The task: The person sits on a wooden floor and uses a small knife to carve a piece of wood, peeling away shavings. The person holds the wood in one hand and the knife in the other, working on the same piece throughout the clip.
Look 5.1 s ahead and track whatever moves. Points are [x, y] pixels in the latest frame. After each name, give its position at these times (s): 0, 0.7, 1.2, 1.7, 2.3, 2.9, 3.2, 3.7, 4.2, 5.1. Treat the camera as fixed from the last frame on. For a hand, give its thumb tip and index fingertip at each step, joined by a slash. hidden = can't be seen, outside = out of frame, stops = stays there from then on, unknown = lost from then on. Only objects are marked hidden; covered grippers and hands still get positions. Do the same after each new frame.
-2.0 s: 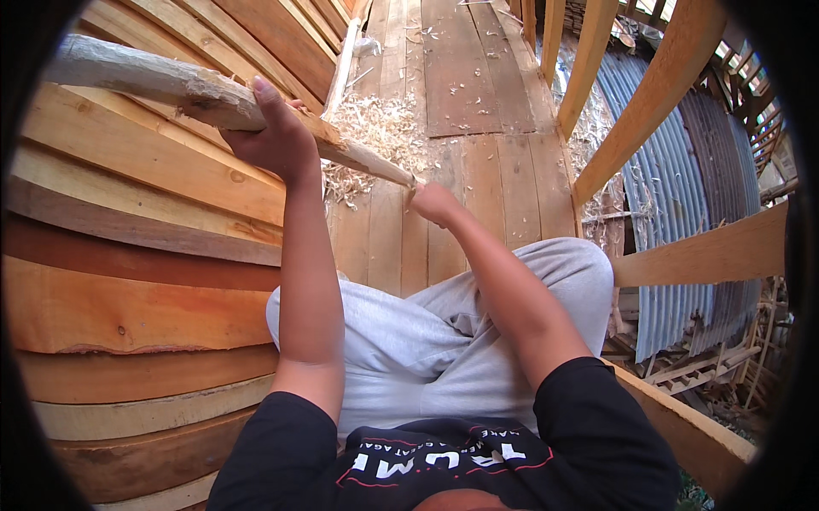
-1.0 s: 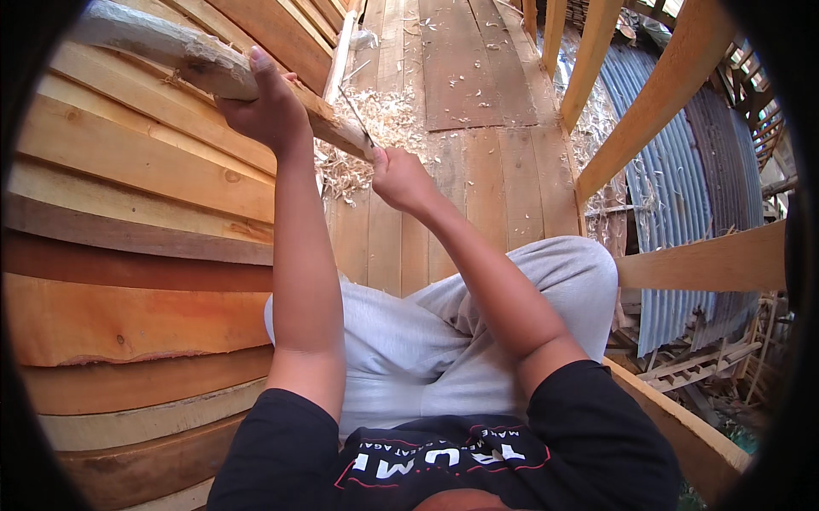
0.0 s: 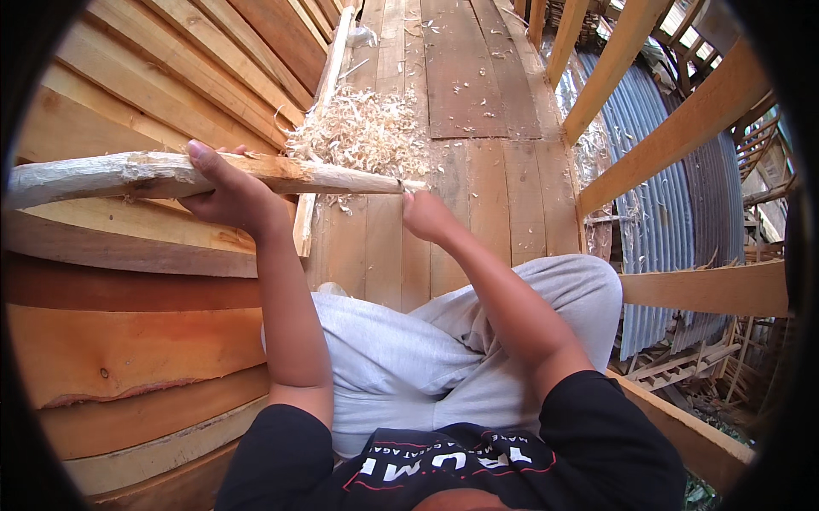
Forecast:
long tapered piece of wood: [224, 174] [241, 178] [243, 172] [240, 164] [238, 170] [252, 172] [255, 174] [252, 177] [249, 179] [227, 179]
small carving knife: [402, 187] [402, 181] [428, 194] [419, 189] [404, 177] [401, 182] [398, 181] [391, 186] [364, 184] [421, 197]
left hand: [195, 141]/[182, 160] [184, 153]/[178, 171] [189, 145]/[187, 158] [186, 154]/[196, 140] [200, 156]/[200, 125] [220, 156]/[214, 144] [219, 158]/[210, 144] [210, 164]/[202, 152] [208, 165]/[202, 155] [245, 161]/[227, 144]
right hand: [404, 197]/[412, 213] [409, 195]/[416, 207] [426, 204]/[433, 218] [417, 198]/[425, 211] [411, 193]/[416, 199] [402, 194]/[408, 208] [405, 191]/[411, 206] [395, 196]/[402, 209] [386, 200]/[395, 213] [416, 204]/[426, 215]

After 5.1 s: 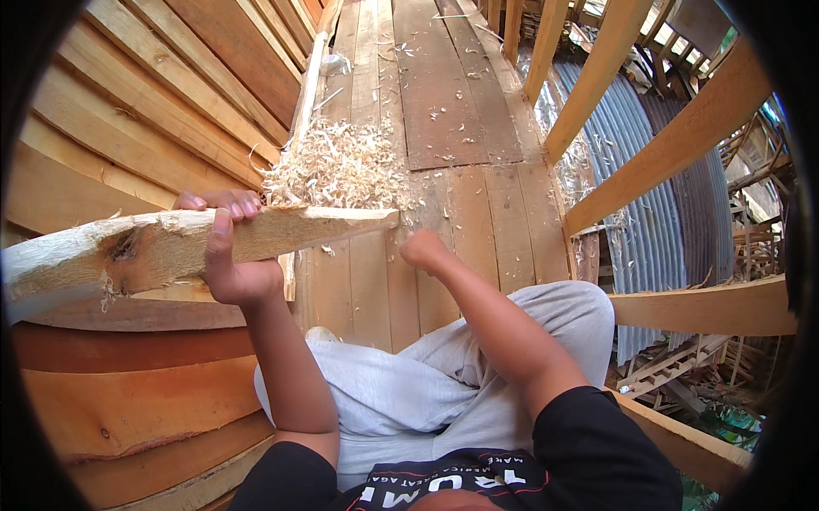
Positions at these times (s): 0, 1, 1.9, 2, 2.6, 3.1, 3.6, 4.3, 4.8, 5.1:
long tapered piece of wood: [205, 240] [144, 306] [147, 301] [148, 294] [152, 291] [152, 278] [162, 276] stops
small carving knife: [408, 230] [441, 212] [462, 230] [456, 200] [466, 219] [503, 173] [471, 170] [430, 195] [406, 218] [408, 208]
left hand: [222, 221]/[202, 201] [128, 290]/[120, 259] [136, 278]/[131, 248] [139, 270]/[134, 241] [144, 269]/[139, 239] [159, 259]/[150, 229] [161, 257]/[155, 225] [150, 265]/[143, 232] stops
right hand: [404, 238]/[414, 247] [457, 224]/[455, 213] [480, 223]/[476, 214] [470, 208]/[470, 197] [483, 218]/[479, 210] [487, 189]/[488, 181] [475, 191]/[477, 181] [423, 225]/[436, 210] [403, 240]/[411, 229] [408, 227]/[414, 217]

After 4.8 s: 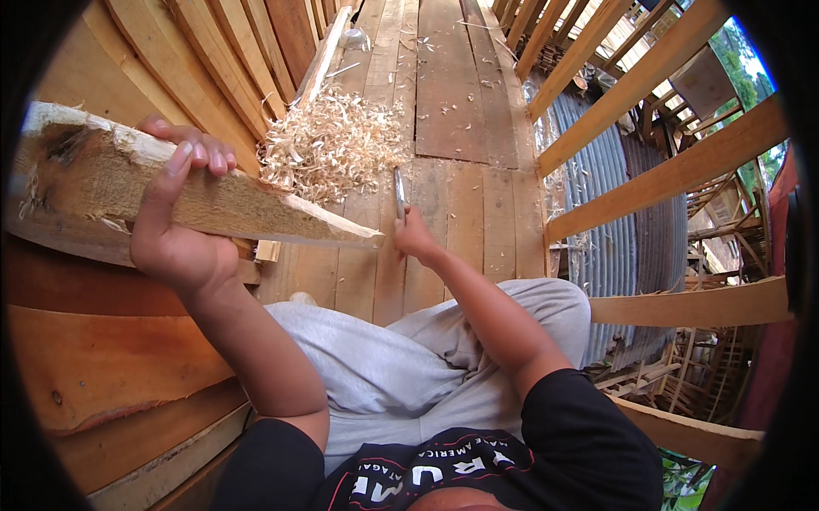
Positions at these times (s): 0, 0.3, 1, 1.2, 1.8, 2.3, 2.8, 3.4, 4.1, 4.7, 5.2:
long tapered piece of wood: [195, 194] [190, 189] [194, 161] [195, 152] [206, 148] [240, 128] [230, 79] [332, 36] [400, 40] [327, 10] [339, 31]
small carving knife: [401, 199] [405, 190] [403, 192] [384, 194] [346, 182] [372, 189] [370, 188] [406, 207] [421, 196] [434, 204] [434, 206]
left hand: [176, 156]/[169, 124] [180, 156]/[171, 122] [223, 145]/[212, 115] [230, 134]/[214, 107] [242, 124]/[214, 99] [296, 110]/[262, 80] [306, 91]/[278, 70] [387, 81]/[374, 62] [435, 111]/[426, 98] [373, 43]/[369, 42] [391, 83]/[384, 67]
right hand: [395, 220]/[403, 212] [402, 208]/[408, 200] [408, 190]/[401, 203] [390, 210]/[391, 229] [365, 207]/[373, 216] [384, 212]/[387, 215] [381, 208]/[383, 219] [412, 221]/[415, 242] [428, 218]/[430, 219] [430, 220]/[431, 228] [430, 213]/[422, 225]

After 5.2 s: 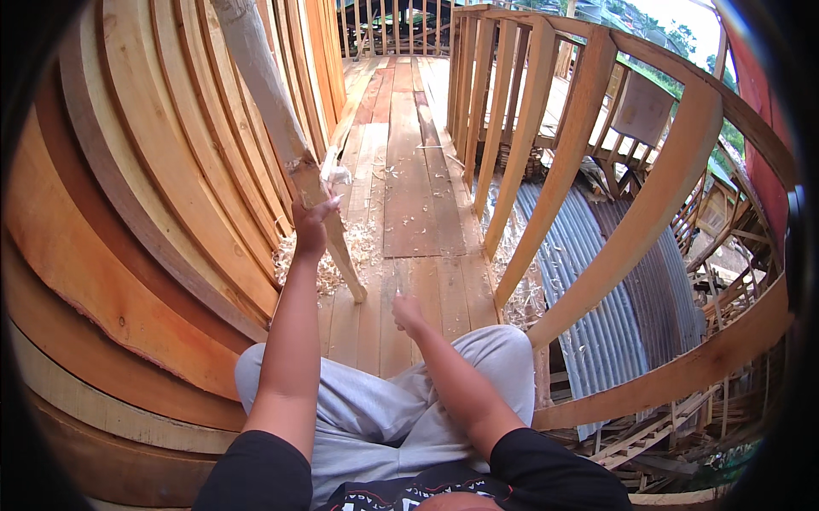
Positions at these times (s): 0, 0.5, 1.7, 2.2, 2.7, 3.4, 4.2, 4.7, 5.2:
long tapered piece of wood: [307, 176] [262, 252] [272, 260] [260, 260] [266, 261] stops
small carving knife: [398, 289] [374, 268] [384, 299] [348, 287] [355, 289] [343, 291] [353, 298] [363, 290] [355, 292]
left hand: [335, 201]/[330, 193] [305, 255]/[301, 245] [261, 248]/[252, 241] [257, 256]/[252, 243] stops
right hand: [395, 294]/[392, 305] [376, 279]/[379, 285] [388, 302]/[394, 318] [355, 294]/[361, 298] [361, 302]/[371, 310] [358, 301]/[370, 308] [364, 317]/[371, 318] [368, 294]/[374, 307] [360, 295]/[369, 308]

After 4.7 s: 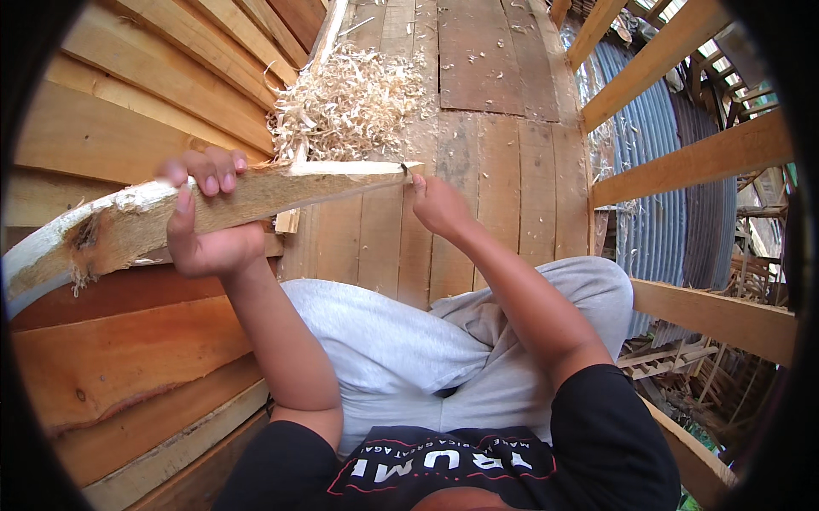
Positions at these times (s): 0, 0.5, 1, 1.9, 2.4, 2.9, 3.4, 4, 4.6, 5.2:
long tapered piece of wood: [215, 204] [214, 210] [219, 213] [211, 214] [217, 203] [223, 204] [209, 205] [198, 218] stops
small carving knife: [406, 170] [394, 175] [370, 178] [364, 179] [400, 167] [431, 173] [392, 165] [391, 158] [400, 164] [405, 162]
left hand: [185, 202]/[181, 180] [186, 217]/[179, 193] [184, 221]/[179, 194] [178, 219]/[175, 193] [186, 198]/[180, 175] [206, 210]/[198, 174] [182, 198]/[178, 176] [192, 212]/[186, 184] stops
right hand: [415, 178]/[423, 194] [404, 184]/[415, 199] [388, 187]/[401, 195] [376, 194]/[391, 208] [412, 185]/[421, 196] [436, 187]/[444, 196] [405, 179]/[416, 190] [399, 170]/[408, 194] [404, 169]/[422, 202] [413, 165]/[428, 191]

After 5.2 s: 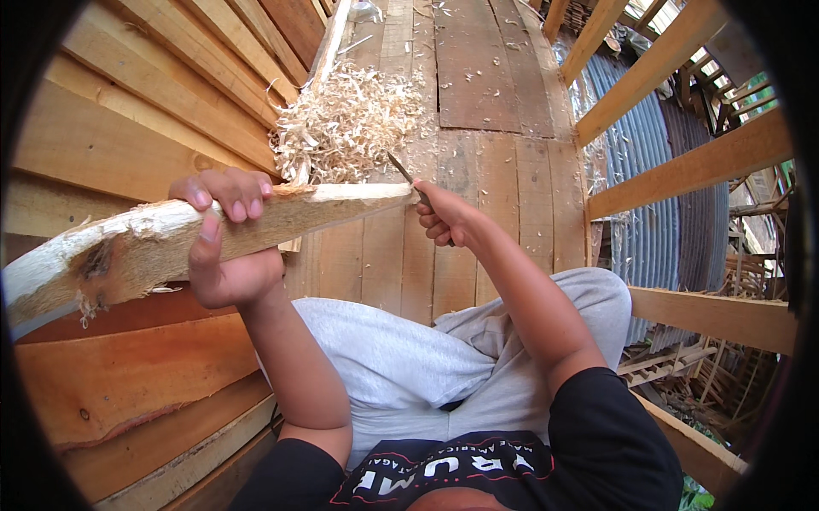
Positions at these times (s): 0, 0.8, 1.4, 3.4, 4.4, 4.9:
long tapered piece of wood: [215, 233] [218, 241] [226, 233] [223, 238] [242, 235] [235, 245]
small carving knife: [409, 179] [466, 144] [413, 172] [429, 184] [406, 183] [398, 189]
left hand: [210, 231]/[203, 199] [203, 239]/[193, 216] [214, 229]/[204, 201] [215, 237]/[204, 207] [243, 243]/[227, 212] [239, 261]/[224, 230]
right hand: [418, 182]/[432, 208] [467, 151]/[467, 180] [423, 186]/[433, 199] [428, 188]/[435, 207] [414, 188]/[421, 206] [404, 190]/[417, 211]

